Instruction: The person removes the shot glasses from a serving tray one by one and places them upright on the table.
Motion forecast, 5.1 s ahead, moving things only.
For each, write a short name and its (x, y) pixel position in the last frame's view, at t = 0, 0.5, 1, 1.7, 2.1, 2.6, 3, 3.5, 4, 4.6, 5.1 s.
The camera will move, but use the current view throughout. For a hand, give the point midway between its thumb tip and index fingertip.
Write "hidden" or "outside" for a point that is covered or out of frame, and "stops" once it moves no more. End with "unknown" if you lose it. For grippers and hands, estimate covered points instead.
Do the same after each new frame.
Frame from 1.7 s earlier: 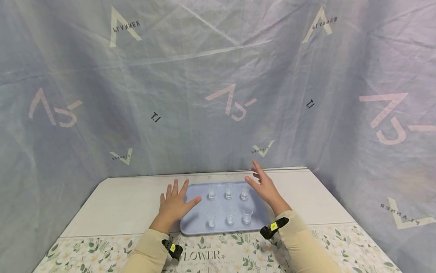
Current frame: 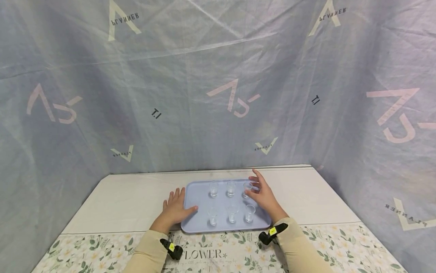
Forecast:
clear shot glass: (247, 191) (247, 191) (247, 191) (247, 191) (248, 191) (248, 190) (250, 188) (256, 185) (265, 182) (270, 184) (271, 186)
left hand: (189, 197) (189, 200) (190, 199) (193, 189) stops
right hand: (249, 181) (249, 182) (249, 181) (249, 182) (249, 181) (249, 180) (252, 177) (259, 173) (269, 170) (274, 173) (276, 175)

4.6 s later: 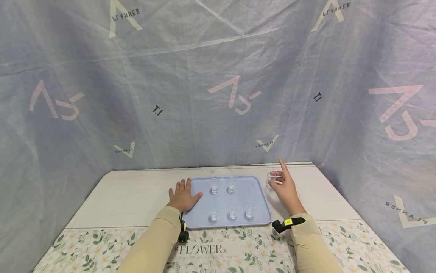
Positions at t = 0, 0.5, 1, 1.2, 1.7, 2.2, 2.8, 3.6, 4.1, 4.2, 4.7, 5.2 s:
clear shot glass: (249, 212) (249, 212) (249, 212) (249, 212) (249, 212) (249, 212) (249, 212) (249, 212) (249, 212) (249, 210) (250, 210) (255, 205)
right hand: (275, 170) (277, 172) (276, 174) (276, 175) (276, 173) (276, 165) (261, 167) (253, 189) (250, 197) (250, 198) (248, 199) (254, 192)

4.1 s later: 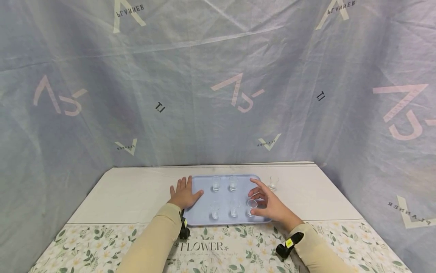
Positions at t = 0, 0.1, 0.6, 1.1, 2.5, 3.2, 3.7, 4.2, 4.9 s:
clear shot glass: (251, 209) (251, 209) (252, 208) (257, 204) (280, 178) (291, 176) (294, 177) (293, 181) (292, 182)
right hand: (251, 196) (251, 196) (250, 197) (255, 190) (284, 170) (295, 168) (298, 170) (297, 173) (297, 175)

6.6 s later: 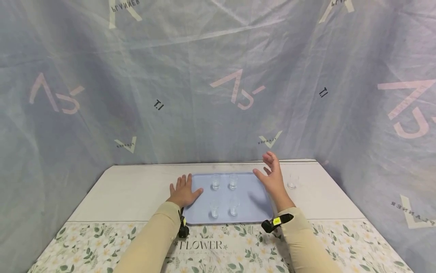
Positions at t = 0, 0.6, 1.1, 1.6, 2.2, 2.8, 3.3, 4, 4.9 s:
clear shot glass: (233, 182) (233, 182) (233, 182) (234, 182) (236, 181) (247, 177) (263, 180) (277, 188) (276, 193)
right hand: (261, 160) (241, 170) (235, 174) (235, 174) (236, 172) (250, 167) (266, 170) (281, 178) (279, 182)

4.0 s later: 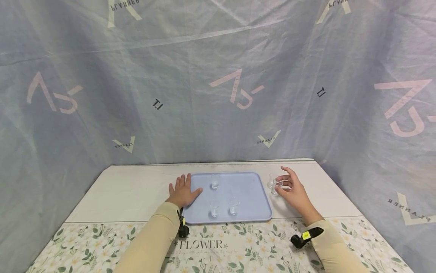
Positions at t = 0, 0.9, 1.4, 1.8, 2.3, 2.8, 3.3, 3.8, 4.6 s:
clear shot glass: (234, 208) (234, 208) (234, 208) (234, 208) (234, 208) (234, 208) (234, 208) (234, 206) (246, 195)
right hand: (280, 177) (278, 181) (285, 172) (279, 169) (259, 174) (243, 182) (235, 191) (233, 195) (245, 183)

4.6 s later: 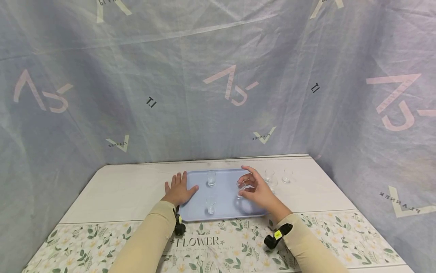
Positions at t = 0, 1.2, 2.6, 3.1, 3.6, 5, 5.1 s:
clear shot glass: (241, 191) (277, 174) (290, 184) stops
right hand: (240, 180) (281, 162) (293, 173) (294, 174) (295, 171) (232, 164) (229, 165)

